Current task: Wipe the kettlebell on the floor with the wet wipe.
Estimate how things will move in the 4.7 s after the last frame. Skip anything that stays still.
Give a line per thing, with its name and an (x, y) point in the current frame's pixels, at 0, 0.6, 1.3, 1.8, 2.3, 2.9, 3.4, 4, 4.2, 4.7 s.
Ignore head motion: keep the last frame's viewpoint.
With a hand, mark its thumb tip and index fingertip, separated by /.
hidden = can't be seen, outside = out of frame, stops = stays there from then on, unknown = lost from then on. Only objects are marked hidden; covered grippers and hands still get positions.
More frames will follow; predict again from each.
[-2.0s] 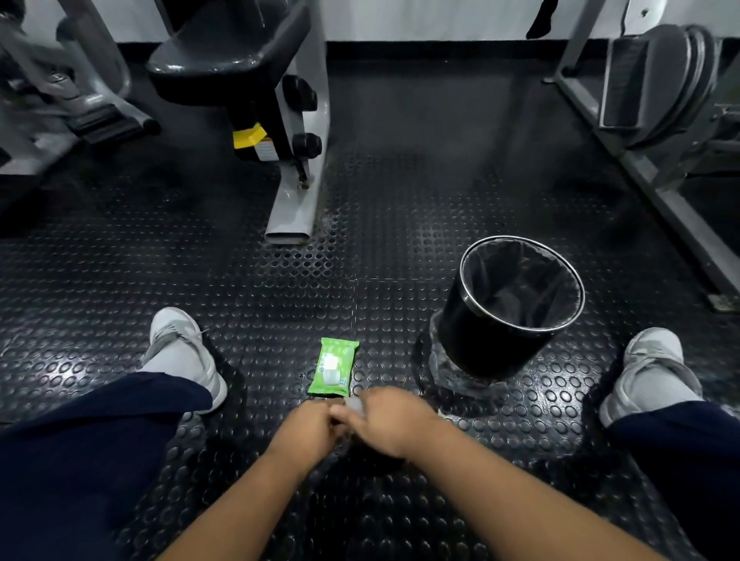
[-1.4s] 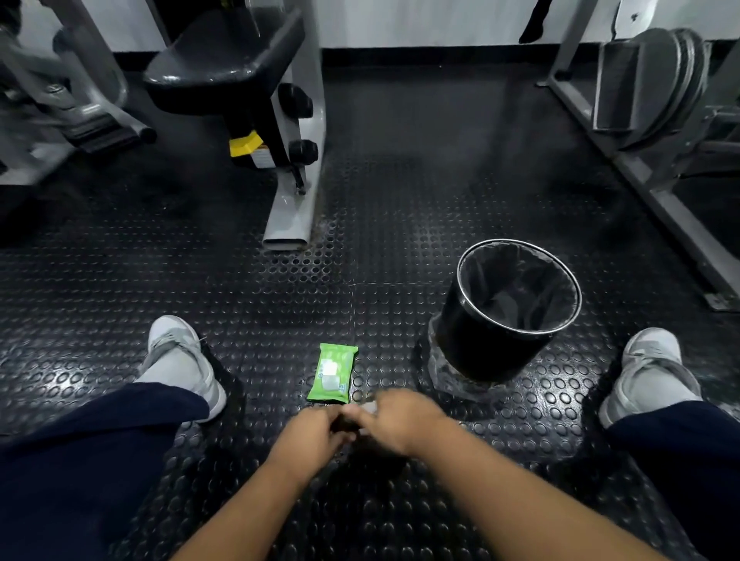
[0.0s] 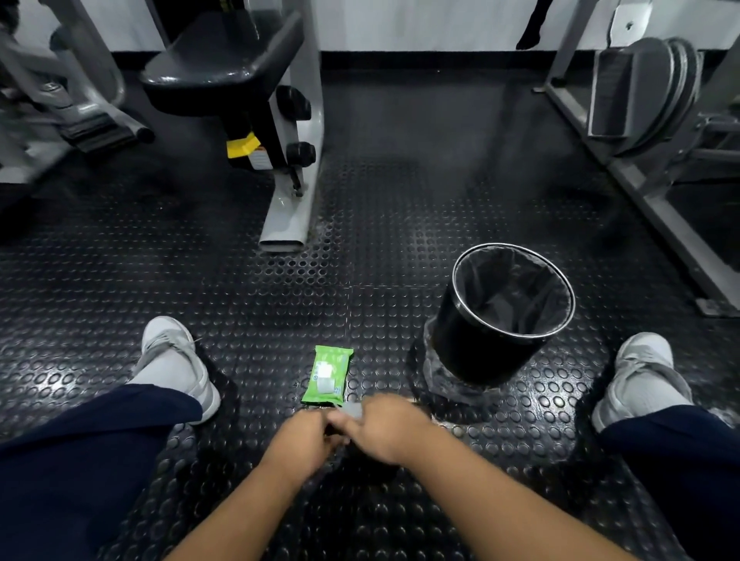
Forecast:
white wet wipe: (353, 411) (343, 412) (347, 411) (340, 403) (340, 404) (370, 402) (405, 434) (367, 418) (367, 425) (381, 420)
left hand: (336, 434)/(341, 429) (331, 437)/(338, 431) (326, 439)/(342, 439) (328, 437)/(337, 439) (328, 437)/(340, 438) (341, 438)/(338, 427) (343, 436)/(349, 417) (338, 436)/(342, 425) stops
right hand: (330, 414)/(370, 417) (326, 425)/(358, 418) (318, 429)/(353, 417) (317, 424)/(350, 419) (314, 414)/(354, 419) (377, 419)/(357, 403) (423, 456)/(415, 438) (389, 381)/(367, 396) (406, 377)/(373, 393) (426, 372)/(388, 385)

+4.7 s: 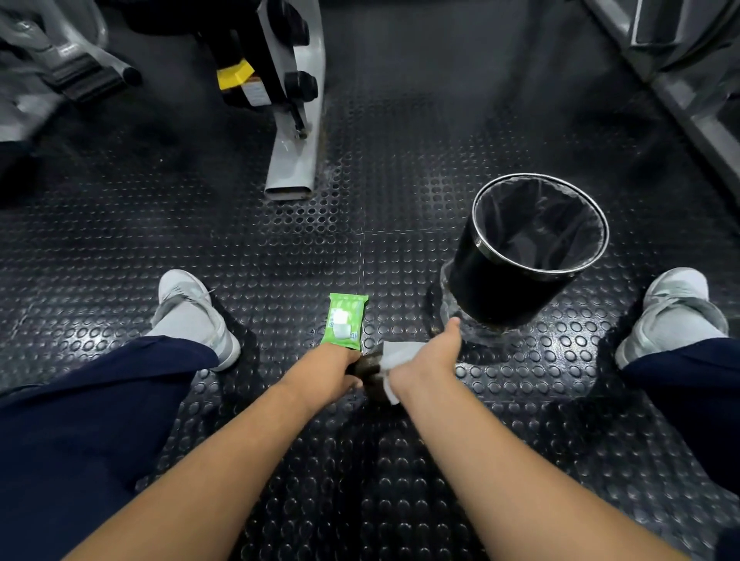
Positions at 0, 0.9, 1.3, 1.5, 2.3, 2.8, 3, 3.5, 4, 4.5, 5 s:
white wet wipe: (399, 360) (370, 363) (413, 354) (366, 367) (405, 359) (413, 354) (372, 371) (375, 367) (378, 365) (409, 355) (414, 355)
left hand: (355, 379)/(357, 371) (347, 376)/(347, 378) (355, 384)/(357, 376) (343, 376)/(344, 382) (352, 383)/(353, 380) (354, 385)/(355, 377) (341, 374)/(343, 381) (342, 376)/(344, 380) (343, 374)/(351, 379) (367, 375)/(358, 366) (343, 385)/(347, 349)
right hand: (445, 311)/(406, 325) (401, 312)/(366, 334) (447, 311)/(411, 335) (398, 317)/(353, 337) (437, 311)/(399, 334) (453, 310)/(416, 334) (401, 326)/(361, 348) (408, 323)/(365, 346) (416, 330)/(374, 350) (461, 324)/(410, 333) (467, 333)/(421, 342)

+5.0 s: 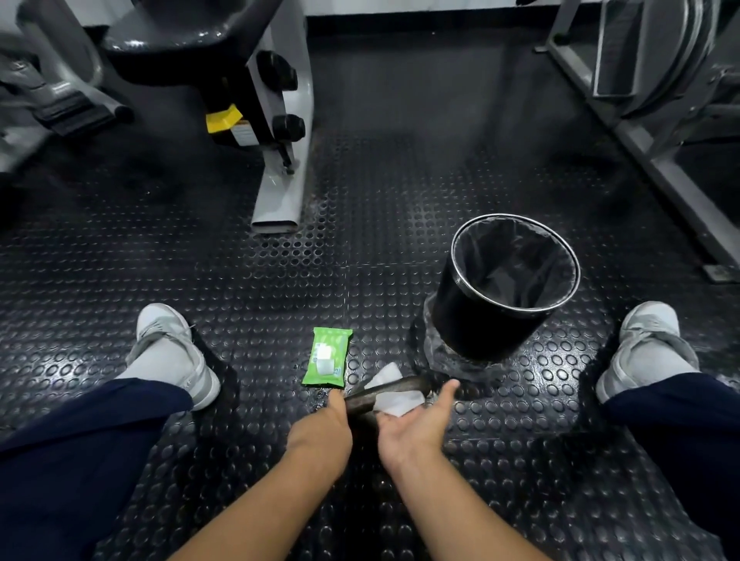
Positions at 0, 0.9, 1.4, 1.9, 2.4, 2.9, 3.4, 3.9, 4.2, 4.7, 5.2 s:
white wet wipe: (395, 394) (401, 394) (396, 396) (394, 396) (373, 402) (364, 408) (367, 406) (368, 405) (380, 400) (394, 395) (365, 407)
right hand: (448, 372)/(403, 380) (460, 371)/(410, 380) (446, 364)/(403, 373) (440, 367)/(397, 380) (418, 367)/(372, 380) (409, 368)/(363, 385) (415, 368)/(366, 382) (410, 362)/(365, 378) (428, 364)/(379, 377) (436, 361)/(392, 373) (394, 363)/(356, 382)

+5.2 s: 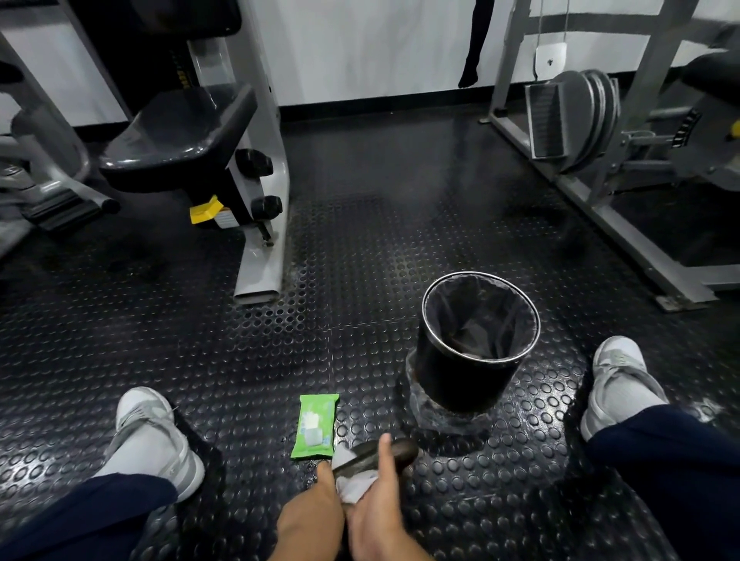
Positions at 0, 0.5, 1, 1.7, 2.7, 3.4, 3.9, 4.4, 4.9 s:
white wet wipe: (353, 479) (353, 478) (355, 474) (358, 473) (345, 474) (323, 449) (301, 423) (311, 432) (262, 442)
left hand: (322, 492)/(320, 457) (315, 490)/(318, 454) (309, 498)/(314, 449) (308, 504)/(316, 463) (314, 447)/(317, 462) (305, 455)/(313, 438) (277, 412)/(297, 415) (297, 415)/(314, 410) (264, 431)/(261, 432)
right hand: (376, 430)/(342, 452) (381, 429)/(339, 450) (398, 428)/(358, 443) (395, 432)/(361, 451) (357, 473)/(340, 459) (323, 439)/(345, 444) (320, 392)/(325, 411) (301, 388)/(314, 412) (340, 504)/(348, 441)

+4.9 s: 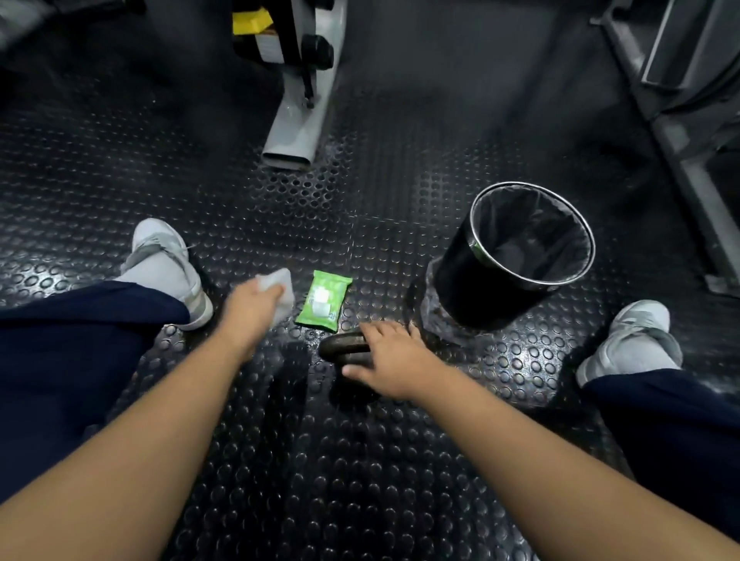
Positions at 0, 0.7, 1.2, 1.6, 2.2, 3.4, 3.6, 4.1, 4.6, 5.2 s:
white wet wipe: (277, 294) (332, 328) (335, 353) (333, 347) (333, 357) (331, 356) (331, 360) (333, 352) (348, 333) (331, 361)
left hand: (282, 283)/(277, 285) (374, 302)/(348, 328) (350, 290)/(369, 340) (361, 290)/(359, 331) (354, 292)/(367, 344) (345, 293)/(366, 339) (347, 294)/(368, 342) (341, 296)/(365, 336) (375, 292)/(365, 330) (342, 288)/(365, 340)
right hand: (343, 365)/(361, 317) (340, 399)/(361, 316) (339, 402)/(365, 319) stops

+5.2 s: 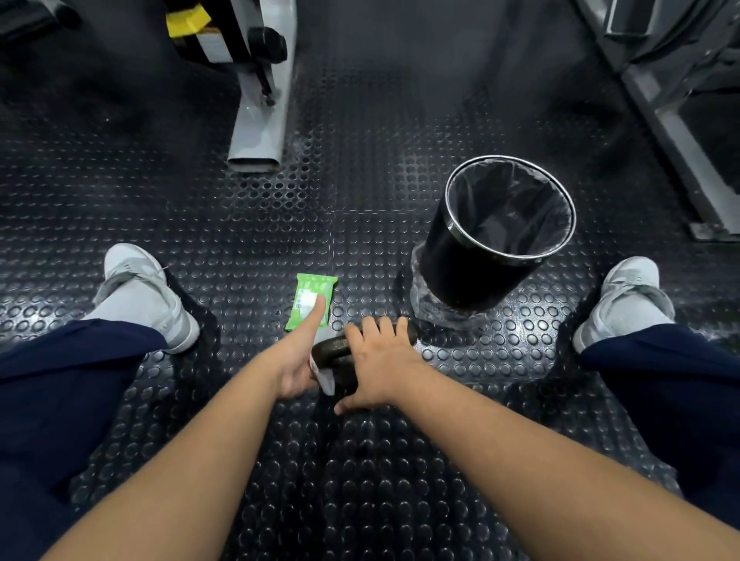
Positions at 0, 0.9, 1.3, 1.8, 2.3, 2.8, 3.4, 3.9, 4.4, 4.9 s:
white wet wipe: (321, 368) (314, 358) (317, 371) (317, 365) (302, 364) (309, 357) (318, 349) (316, 350) (315, 350) (320, 346)
left hand: (322, 292)/(355, 341) (308, 284)/(350, 350) (315, 300)/(353, 348) (345, 304)/(349, 339) (364, 302)/(352, 341) (363, 309)/(358, 346) (368, 304)/(350, 332) (371, 304)/(345, 326) (351, 290)/(329, 331) (352, 289)/(342, 325)

